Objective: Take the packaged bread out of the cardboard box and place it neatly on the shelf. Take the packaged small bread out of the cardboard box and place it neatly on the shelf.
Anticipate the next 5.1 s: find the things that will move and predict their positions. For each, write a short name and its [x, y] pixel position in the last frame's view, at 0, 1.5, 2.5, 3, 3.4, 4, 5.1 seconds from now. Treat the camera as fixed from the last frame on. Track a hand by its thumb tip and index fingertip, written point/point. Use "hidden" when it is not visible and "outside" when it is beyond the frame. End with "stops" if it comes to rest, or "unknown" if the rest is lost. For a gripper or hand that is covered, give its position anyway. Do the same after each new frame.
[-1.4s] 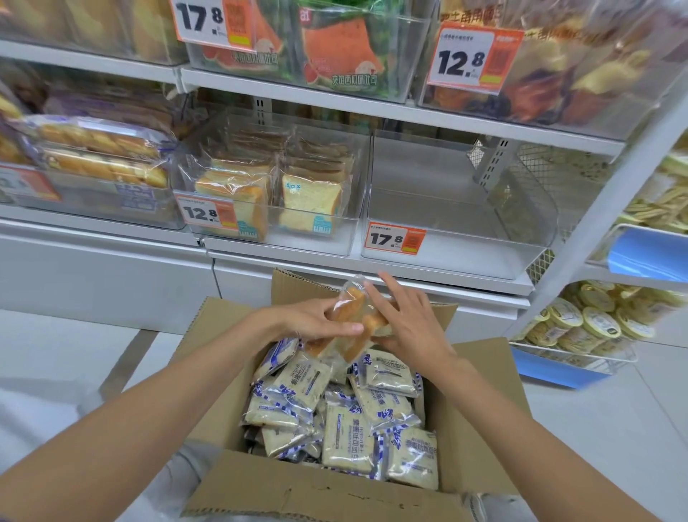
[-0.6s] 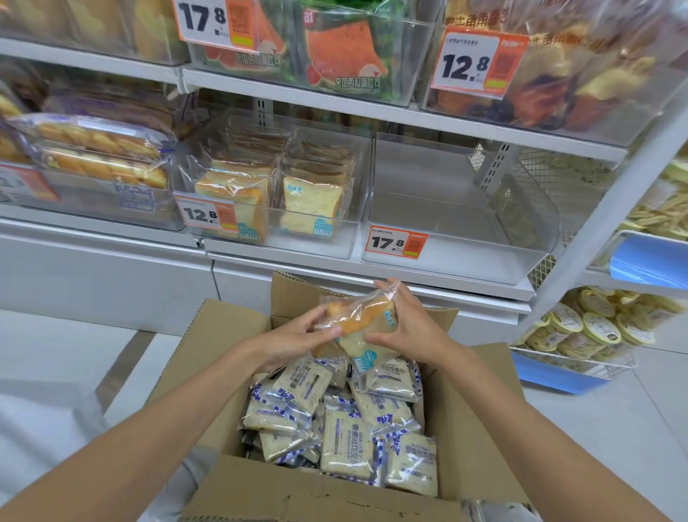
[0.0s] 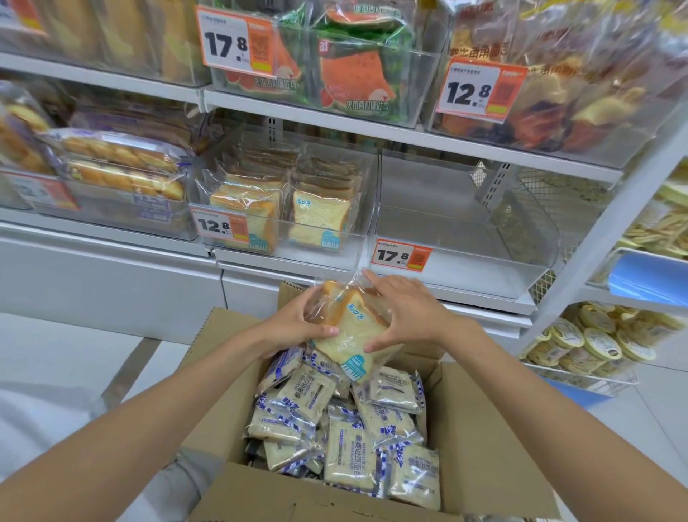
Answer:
clear-wrapped toast packs with teal logo: [351, 328] [324, 205] [314, 224] stops
left hand: [339, 337]/[325, 285] [265, 214]/[283, 193] [293, 192]/[303, 196] [287, 194]/[300, 189] [296, 195]/[302, 188] [339, 258]/[336, 267] [357, 389]/[354, 397]
right hand: [360, 350]/[362, 270] [342, 223]/[339, 203] [306, 203]/[327, 192] [303, 210]/[311, 192] [307, 207]/[321, 190] [374, 272]/[365, 268] [405, 407]/[410, 404]

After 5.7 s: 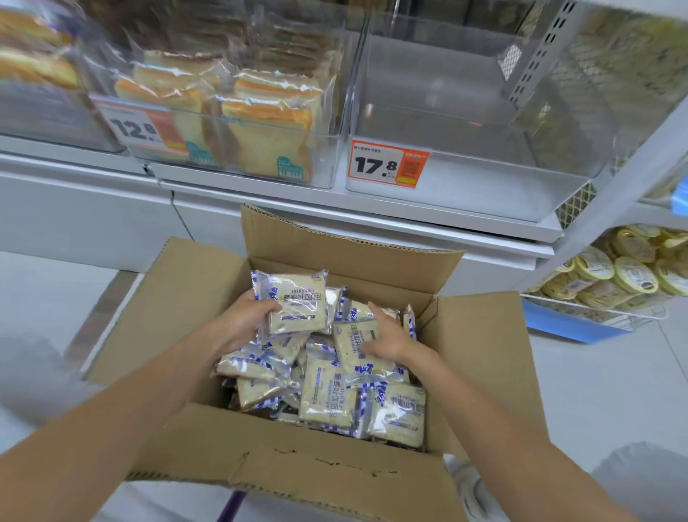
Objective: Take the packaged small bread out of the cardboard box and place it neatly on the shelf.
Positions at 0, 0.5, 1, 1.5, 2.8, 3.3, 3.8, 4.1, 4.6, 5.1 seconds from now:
small blue-and-white bread packet: [296, 301] [296, 297] [360, 231] [441, 98] [411, 69] hidden hidden hidden hidden hidden
small blue-and-white bread packet: [360, 347] [356, 309] [373, 222] [452, 70] [406, 87] stops
small blue-and-white bread packet: hidden [375, 326] [375, 326] [375, 326] [375, 326] [375, 326] [369, 316] [348, 298] [308, 306] [296, 313]
small blue-and-white bread packet: hidden hidden hidden hidden hidden hidden hidden [379, 336] [370, 326] [356, 335]
left hand: [283, 310]/[280, 309] [283, 304]/[283, 306] [371, 185]/[362, 204] [381, 60]/[358, 59] [379, 76]/[371, 63] [323, 294]/[320, 291] [350, 314]/[343, 270] [344, 283]/[335, 277] [299, 304]/[300, 295] [291, 314]/[289, 300]
right hand: [363, 351]/[368, 306] [358, 313]/[376, 289] [377, 220]/[387, 218] [453, 60]/[463, 81] [434, 104]/[434, 83] [392, 320]/[399, 298] [376, 298]/[373, 271] [363, 307]/[377, 275] [374, 317]/[369, 302] [370, 345]/[370, 316]

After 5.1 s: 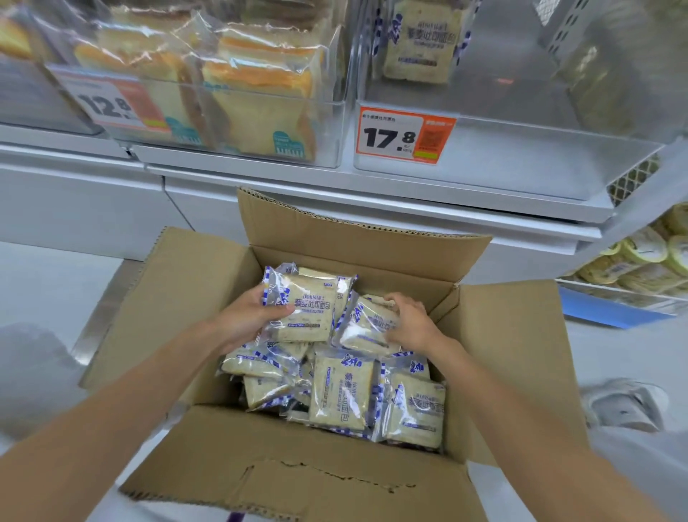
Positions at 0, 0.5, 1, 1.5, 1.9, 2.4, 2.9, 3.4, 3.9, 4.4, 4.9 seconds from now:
small blue-and-white bread packet: [302, 307] [338, 259] [435, 90] [432, 69] [422, 52] [422, 47] hidden hidden hidden hidden hidden
small blue-and-white bread packet: [369, 326] [369, 262] [447, 74] [431, 90] [419, 81] [417, 78] [423, 64] stops
small blue-and-white bread packet: [286, 352] [286, 352] [286, 352] [286, 352] [286, 352] [286, 352] [286, 352] [285, 330] [339, 297] [292, 302] [302, 254]
small blue-and-white bread packet: [342, 391] [342, 391] [342, 391] [342, 391] [342, 391] [342, 391] [342, 391] [342, 391] [342, 391] [339, 393] [328, 271]
left hand: [296, 309]/[294, 293] [331, 235]/[334, 234] [428, 35]/[395, 57] [373, 16]/outside [373, 16]/[373, 2] [374, 12]/[375, 4] [323, 233]/[311, 238] [269, 311]/[262, 313] [314, 286]/[265, 263] [283, 291]/[278, 281] [322, 243]/[309, 235]
right hand: [384, 337]/[383, 305] [387, 256]/[380, 227] [469, 62]/[481, 46] [434, 91]/[479, 24] [426, 85]/[455, 23] [417, 92]/[437, 3] [391, 244]/[383, 231] [293, 336]/[312, 329] [340, 308]/[357, 282] [348, 383]/[355, 353] [335, 252]/[357, 194]

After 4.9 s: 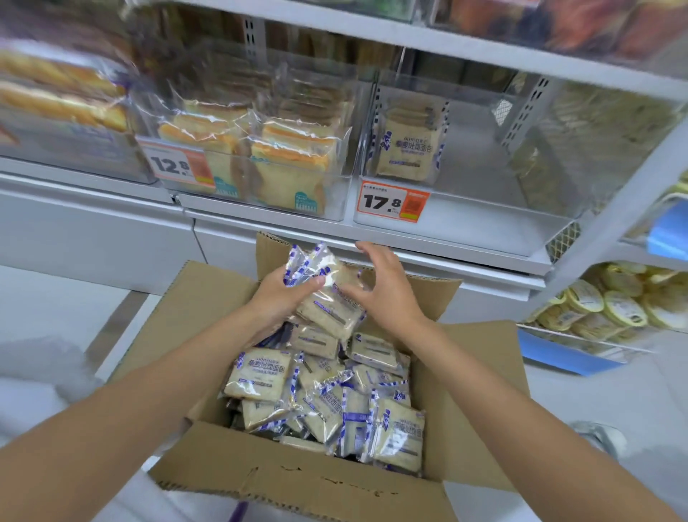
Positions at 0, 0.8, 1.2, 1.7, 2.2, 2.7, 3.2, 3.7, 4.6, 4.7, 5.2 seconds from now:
small blue-and-white bread packet: [312, 285] [418, 139] [402, 167] [405, 168] [404, 165] hidden hidden hidden hidden hidden hidden
small blue-and-white bread packet: [333, 298] [440, 136] [401, 169] [404, 177] [404, 173] [408, 164] stops
small blue-and-white bread packet: [312, 340] [312, 340] [312, 340] [312, 340] [312, 340] [312, 340] [317, 333] [300, 332] [325, 316] [355, 295] [412, 155]
small blue-and-white bread packet: [374, 351] [374, 351] [374, 351] [374, 351] [374, 351] [374, 351] [374, 351] [367, 350] [350, 336] [356, 308] [412, 164]
left hand: [327, 278]/[317, 272] [407, 129]/[375, 124] [372, 134]/[370, 115] [373, 134]/[370, 111] [374, 135]/[370, 111] [331, 291]/[326, 286] [284, 322]/[284, 315] [299, 320]/[298, 320] [326, 302]/[327, 299] [344, 292]/[346, 290] [414, 185]/[407, 147]
right hand: [338, 286]/[356, 243] [443, 143]/[440, 137] [407, 169]/[438, 148] [399, 184]/[406, 127] [392, 169]/[405, 110] [381, 310]/[374, 303] [323, 340]/[330, 337] [368, 356]/[371, 342] [357, 336]/[361, 323] [355, 318]/[366, 301] [423, 181]/[444, 148]

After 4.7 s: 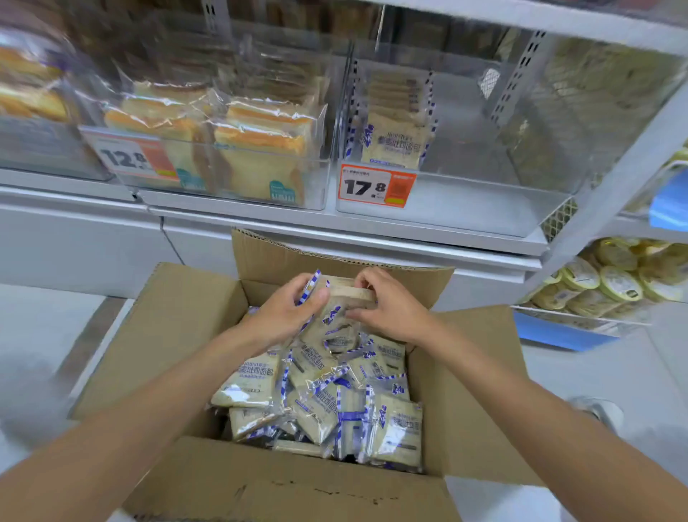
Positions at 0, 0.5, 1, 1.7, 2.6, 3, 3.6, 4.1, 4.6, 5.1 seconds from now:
small blue-and-white bread packet: [342, 288] [394, 132] [399, 159] [385, 152] [381, 144] [388, 146] hidden hidden hidden hidden
small blue-and-white bread packet: [344, 302] [396, 141] [402, 166] [382, 162] [377, 153] [387, 158] [389, 151] stops
small blue-and-white bread packet: [312, 357] [312, 357] [312, 357] [312, 357] [312, 357] [312, 357] [309, 362] [306, 330] [213, 331] [299, 286]
small blue-and-white bread packet: [249, 379] [249, 379] [249, 379] [249, 379] [249, 379] [249, 379] [249, 379] [249, 379] [247, 382] [339, 294]
left hand: [329, 289]/[331, 286] [397, 166]/[387, 123] [350, 152]/[345, 90] [353, 146]/[345, 84] [353, 147]/[345, 86] [352, 151]/[345, 90] [268, 340]/[263, 336] [302, 319]/[291, 308] [211, 321]/[205, 317] [299, 248]/[292, 259]
right hand: [343, 315]/[353, 295] [407, 161]/[429, 122] [403, 183]/[409, 142] [385, 180]/[374, 118] [366, 161]/[369, 105] [376, 133]/[391, 103] [322, 353]/[330, 355] [322, 329]/[314, 297] [263, 380]/[283, 356] [360, 282]/[366, 259]

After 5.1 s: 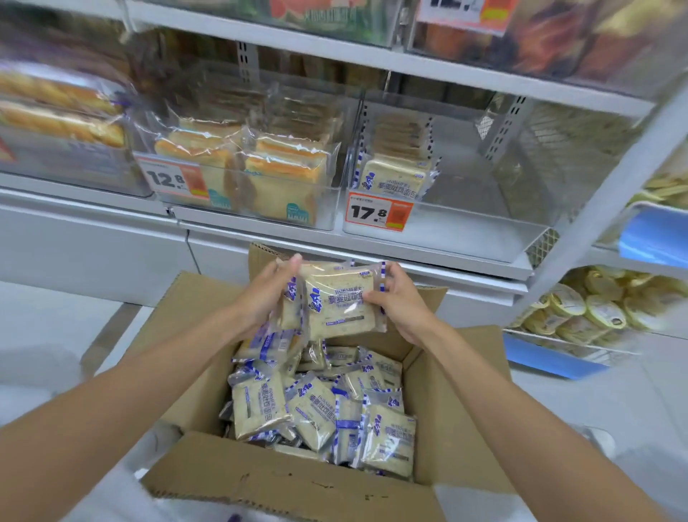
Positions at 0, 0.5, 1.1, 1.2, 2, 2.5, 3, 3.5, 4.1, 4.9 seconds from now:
small blue-and-white bread packet: [306, 296] [422, 131] [388, 181] [388, 179] [393, 174] [393, 174] [393, 174] [393, 174] [393, 174] hidden
small blue-and-white bread packet: [342, 303] [426, 145] [386, 193] stops
small blue-and-white bread packet: [313, 411] [313, 411] [313, 411] [313, 411] [313, 411] [307, 401] [335, 333] [324, 354] [338, 286] [431, 156]
small blue-and-white bread packet: [388, 440] [388, 440] [388, 440] [388, 440] [388, 440] [388, 440] [388, 440] [364, 375] [360, 296] [503, 164]
left hand: [310, 261]/[302, 272] [424, 143]/[386, 90] [378, 183]/[380, 165] [380, 179]/[381, 163] [376, 219]/[374, 216] [260, 363]/[264, 361] [331, 340]/[305, 332] [326, 350]/[298, 330] [357, 296]/[343, 278] [395, 164]/[386, 159]
right hand: [361, 295]/[367, 275] [435, 151]/[471, 92] [401, 185]/[407, 176] [401, 183]/[407, 174] [395, 217]/[395, 202] [315, 399]/[335, 398] [363, 351]/[364, 318] [370, 384]/[374, 369] [358, 303]/[363, 268] [502, 187]/[520, 177]

